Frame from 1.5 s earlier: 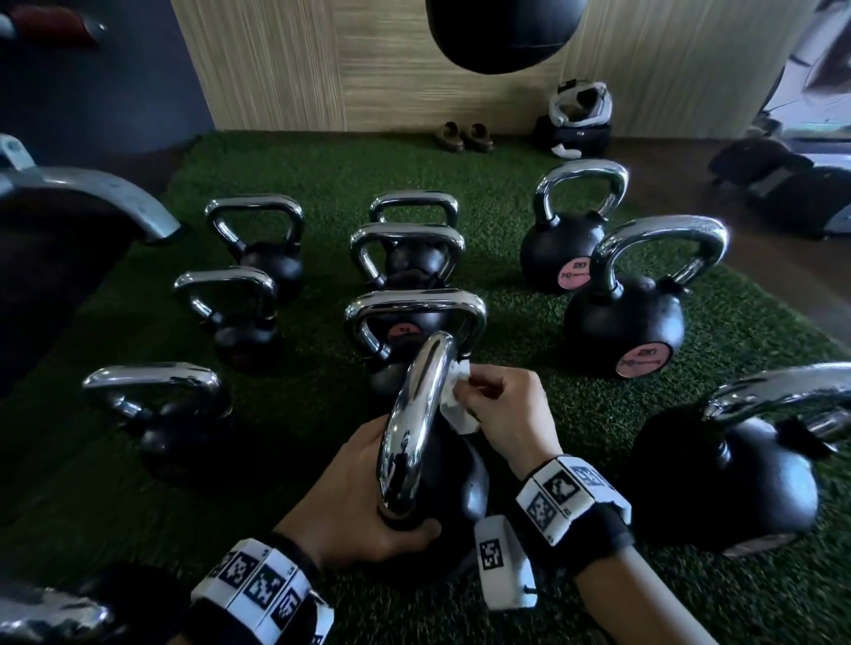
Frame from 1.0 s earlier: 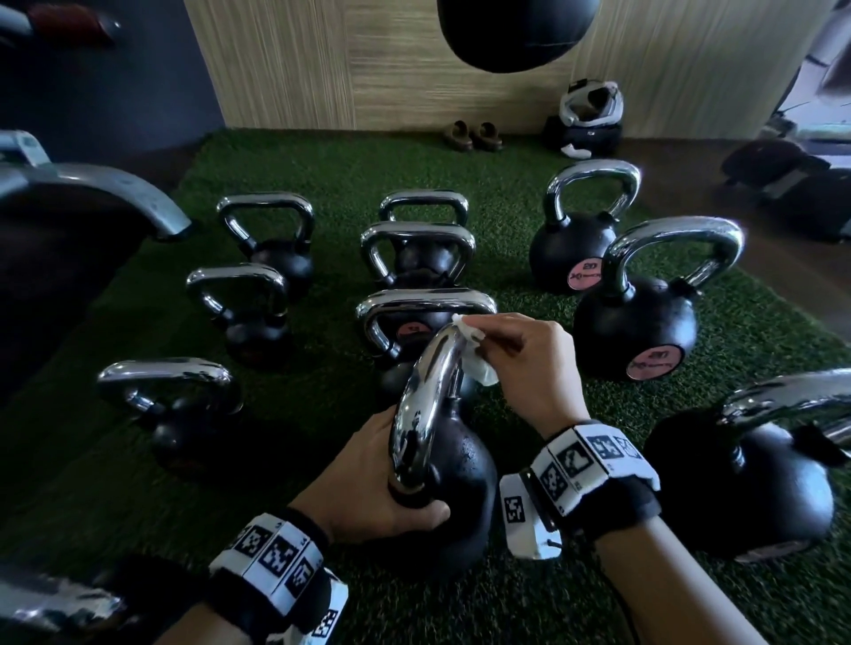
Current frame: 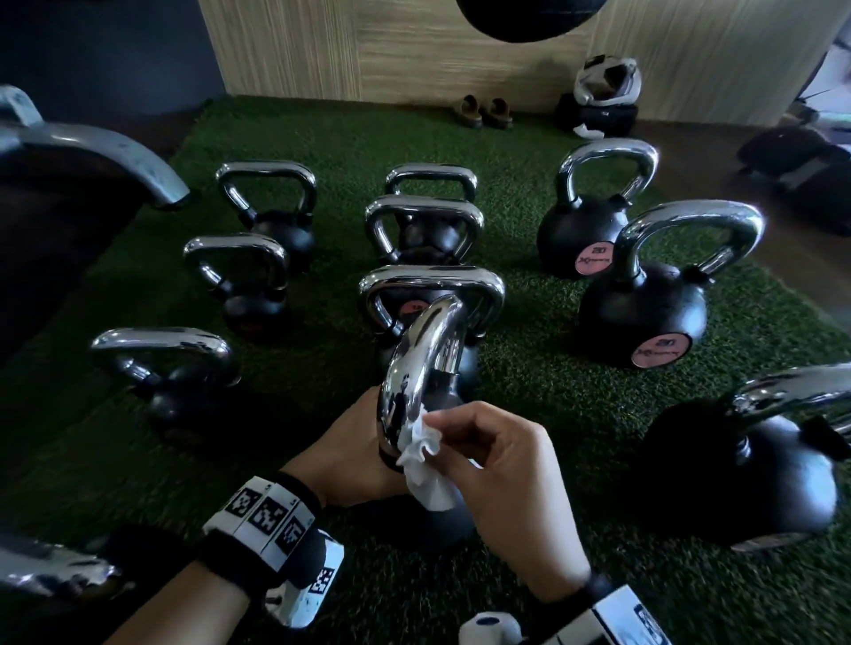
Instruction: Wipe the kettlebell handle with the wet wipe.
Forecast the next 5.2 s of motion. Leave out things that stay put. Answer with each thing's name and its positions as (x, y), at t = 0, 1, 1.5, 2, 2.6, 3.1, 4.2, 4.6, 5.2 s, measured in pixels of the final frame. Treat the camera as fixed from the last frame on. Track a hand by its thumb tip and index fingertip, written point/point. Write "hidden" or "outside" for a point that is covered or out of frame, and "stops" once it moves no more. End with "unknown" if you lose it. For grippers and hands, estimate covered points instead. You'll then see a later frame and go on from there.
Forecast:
white wet wipe: (425, 463) (426, 460) (453, 407) (397, 393) (445, 364) (482, 342) (540, 394) (824, 504) outside
black kettlebell with chrome handle: (425, 419) (417, 448) (419, 457) (423, 456) (427, 454) (422, 466) (439, 467) (417, 462) (417, 462)
black kettlebell with chrome handle: (751, 459) (751, 459) (751, 459) (751, 459) (751, 459) (751, 459) (751, 459) (751, 459) (786, 457)
left hand: (441, 467)/(439, 435) (419, 528)/(420, 435) (422, 536)/(425, 444) unknown
right hand: (423, 452)/(423, 429) (422, 438)/(402, 431) (441, 425)/(448, 402) (436, 402)/(455, 387) (442, 386)/(457, 387) (495, 334)/(480, 326) (517, 423)/(512, 378) outside/(793, 447) outside

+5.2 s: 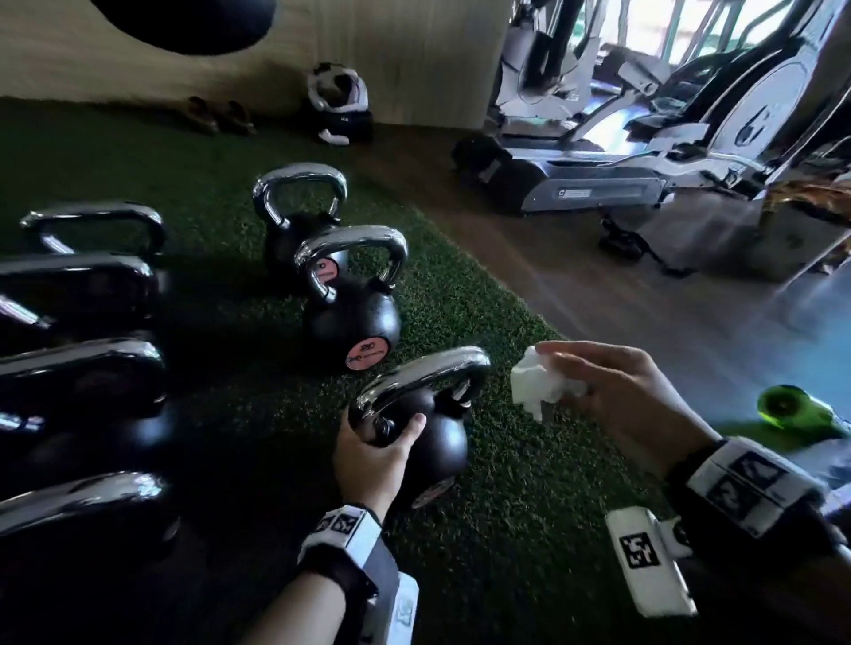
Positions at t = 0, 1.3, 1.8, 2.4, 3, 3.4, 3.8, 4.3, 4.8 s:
white wet wipe: (537, 382) (456, 369) (488, 374) (479, 446) (421, 449) (432, 369) (399, 390) (357, 436) (367, 446)
black kettlebell with chrome handle: (419, 428) (416, 428) (423, 423) (438, 406) (438, 406) (437, 426) (426, 427) stops
left hand: (424, 423)/(373, 408) (414, 428)/(379, 429) (417, 423)/(381, 426) (413, 482)/(409, 489) (412, 428)/(423, 417) (421, 373)/(426, 342) (388, 395)/(392, 361) (351, 438)/(347, 410) (374, 436)/(357, 420)
right hand: (551, 360)/(539, 350) (469, 360)/(452, 344) (485, 373)/(486, 356) (476, 434)/(471, 420) (464, 429)/(457, 429) (443, 418)/(452, 395) (440, 414)/(448, 399) (439, 417)/(446, 397) (440, 422)/(450, 396)

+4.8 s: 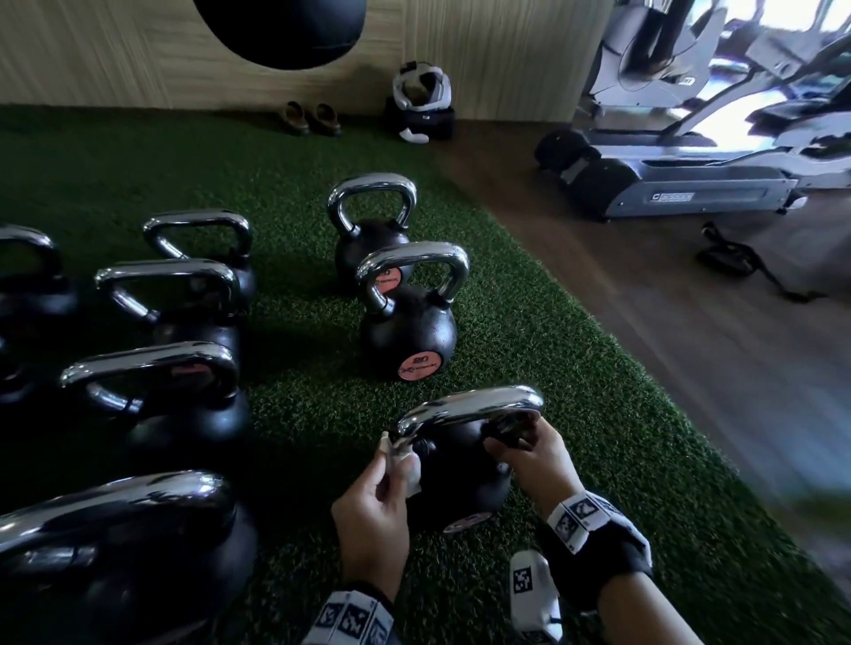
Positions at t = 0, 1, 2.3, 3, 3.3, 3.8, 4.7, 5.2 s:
white wet wipe: (406, 468) (434, 378) (483, 497) (438, 453) (448, 423) (509, 391) (508, 392) (483, 369)
black kettlebell with chrome handle: (460, 459) (460, 442) (449, 435) (476, 456) (476, 456) (468, 442) (465, 434) (462, 426)
left hand: (413, 461)/(400, 440) (425, 364)/(434, 386) (478, 494)/(483, 460) (426, 448)/(429, 433) (429, 419)/(440, 407) (446, 483)/(417, 406) (465, 499)/(455, 395) (462, 504)/(453, 399)
right hand: (484, 451)/(497, 425) (461, 451)/(469, 416) (460, 453)/(469, 422) (511, 398)/(507, 376) (441, 442)/(441, 385) (509, 400)/(515, 374) (504, 388)/(508, 402) (479, 377)/(475, 378)

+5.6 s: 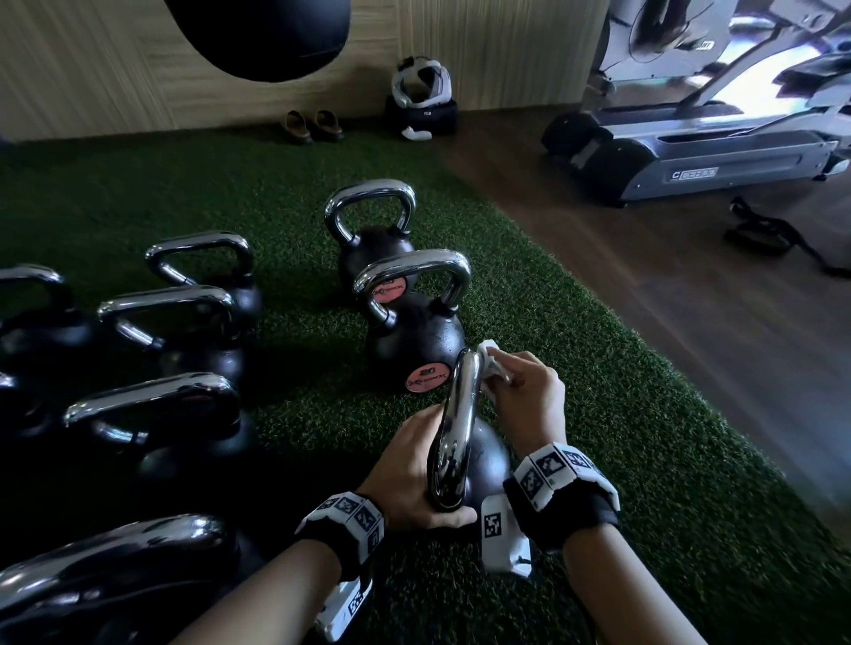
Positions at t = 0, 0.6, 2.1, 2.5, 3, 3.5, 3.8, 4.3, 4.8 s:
white wet wipe: (492, 366) (478, 384) (461, 473) (470, 469) (475, 444) (488, 398) (491, 392) (498, 374) (505, 355)
black kettlebell with chrome handle: (463, 442) (462, 442) (452, 456) (455, 456) (455, 457) (458, 454) (458, 453) (451, 449) (457, 458)
left hand: (475, 516)/(457, 410) (471, 502)/(460, 399) (460, 533)/(455, 421) (457, 534)/(456, 422) (462, 534)/(449, 418) (461, 526)/(453, 416) (462, 529)/(454, 417) (463, 526)/(451, 408) (472, 521)/(411, 394)
right hand: (484, 375)/(488, 352) (470, 394)/(466, 375) (455, 491)/(439, 486) (450, 487)/(444, 483) (462, 458)/(465, 456) (463, 411)/(468, 404) (475, 394)/(480, 400) (480, 386)/(480, 403) (508, 361)/(502, 342)

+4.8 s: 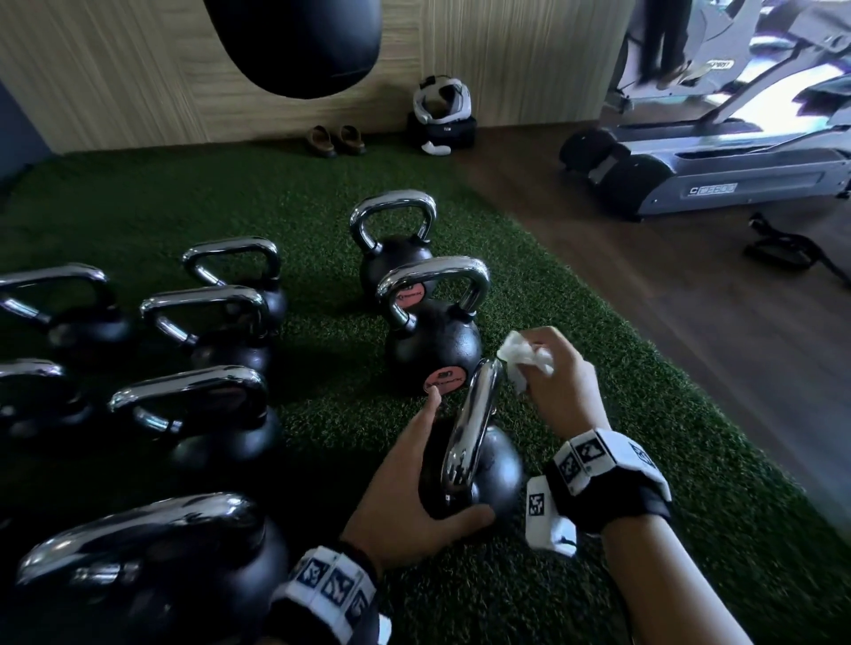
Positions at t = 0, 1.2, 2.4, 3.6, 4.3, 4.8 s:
white wet wipe: (523, 358) (559, 390) (428, 269) (483, 306) (439, 220) (410, 238)
black kettlebell with chrome handle: (433, 328) (433, 328) (428, 325) (430, 313) stops
left hand: (490, 512)/(433, 390) (391, 419)/(430, 376) (420, 346)/(402, 330) (434, 343)/(412, 326) (416, 199)/(438, 219) (406, 232)/(413, 221)
right hand: (526, 363)/(520, 344) (547, 395)/(532, 377) (441, 269)/(424, 257) (485, 307)/(480, 310) (436, 219)/(446, 210) (487, 238)/(473, 220)

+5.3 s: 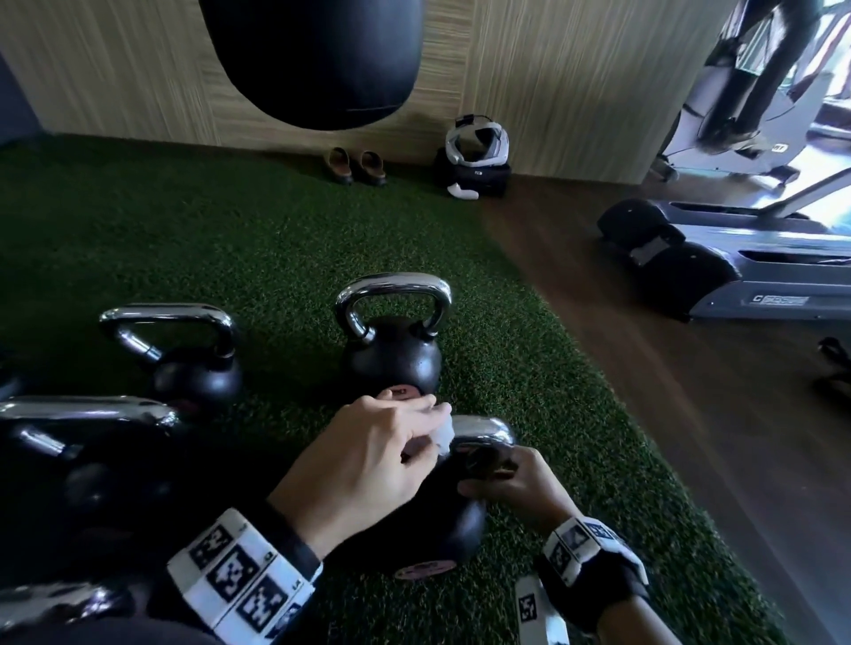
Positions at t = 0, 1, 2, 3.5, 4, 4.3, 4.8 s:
white wet wipe: (440, 434) (339, 447) (355, 478) (392, 399) (409, 446) (425, 509) (418, 535)
black kettlebell with chrome handle: (436, 503) (431, 517) (427, 519) (414, 512) (409, 518) stops
left hand: (440, 441)/(458, 414) (331, 445)/(345, 428) (365, 471)/(370, 490) (397, 404)/(398, 393) (416, 455)/(400, 451) (430, 519)/(414, 510) (425, 544)/(415, 539)
right hand: (460, 494)/(462, 469) (455, 492)/(461, 464) (459, 511)/(471, 479) (403, 495)/(412, 455) (403, 495)/(411, 453) (417, 490)/(422, 473) (408, 506)/(421, 471)

